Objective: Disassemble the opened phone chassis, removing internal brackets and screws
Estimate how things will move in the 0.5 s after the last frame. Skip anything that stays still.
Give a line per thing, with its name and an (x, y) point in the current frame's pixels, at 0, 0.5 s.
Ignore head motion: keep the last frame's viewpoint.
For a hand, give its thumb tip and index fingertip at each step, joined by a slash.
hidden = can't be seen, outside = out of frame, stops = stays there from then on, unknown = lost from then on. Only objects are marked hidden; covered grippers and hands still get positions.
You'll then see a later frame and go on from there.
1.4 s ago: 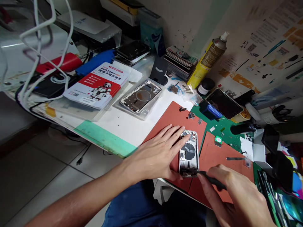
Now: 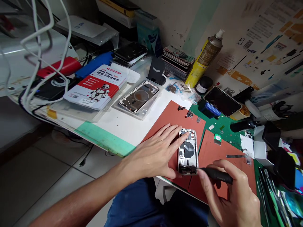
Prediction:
black precision screwdriver: (214, 174) (242, 179)
left hand: (180, 176)/(188, 135) (192, 164)/(197, 160)
right hand: (204, 173)/(213, 165) (243, 172)/(248, 173)

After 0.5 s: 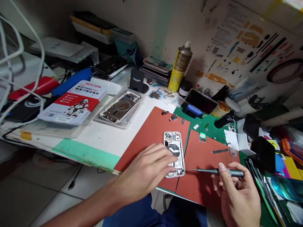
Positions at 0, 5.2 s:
left hand: (174, 166)/(179, 161) (171, 181)/(168, 141)

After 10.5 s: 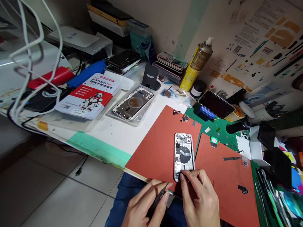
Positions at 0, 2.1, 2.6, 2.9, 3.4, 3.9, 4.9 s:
black precision screwdriver: (156, 202) hidden hidden hidden (212, 172) (207, 168) (201, 165)
right hand: (185, 176)/(180, 172) (240, 178)/(236, 183) unknown

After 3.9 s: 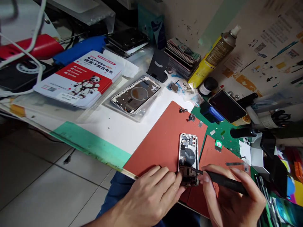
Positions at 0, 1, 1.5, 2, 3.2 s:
black precision screwdriver: (223, 180) (214, 175) (216, 175) (218, 184) (217, 179)
left hand: (181, 187)/(184, 176) (174, 185)/(171, 195) (177, 186)/(176, 187) (176, 184)/(172, 193) (176, 185)/(174, 192)
right hand: (207, 175)/(224, 170) (206, 183)/(204, 170) (210, 176)/(211, 169) (211, 175)/(213, 173) (210, 180)/(213, 175)

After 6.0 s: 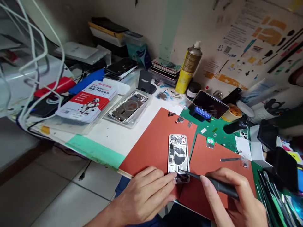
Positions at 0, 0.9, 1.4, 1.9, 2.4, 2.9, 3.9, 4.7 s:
black precision screwdriver: (214, 184) (195, 174) (185, 168) (178, 165) (181, 170) (180, 169) (207, 169) (195, 172)
left hand: (171, 191)/(176, 184) (171, 191)/(169, 189) (170, 190)/(164, 196) (173, 195)/(173, 184) (172, 195)/(173, 185) (171, 193)/(174, 185) (170, 191)/(172, 184) (164, 194)/(165, 198)

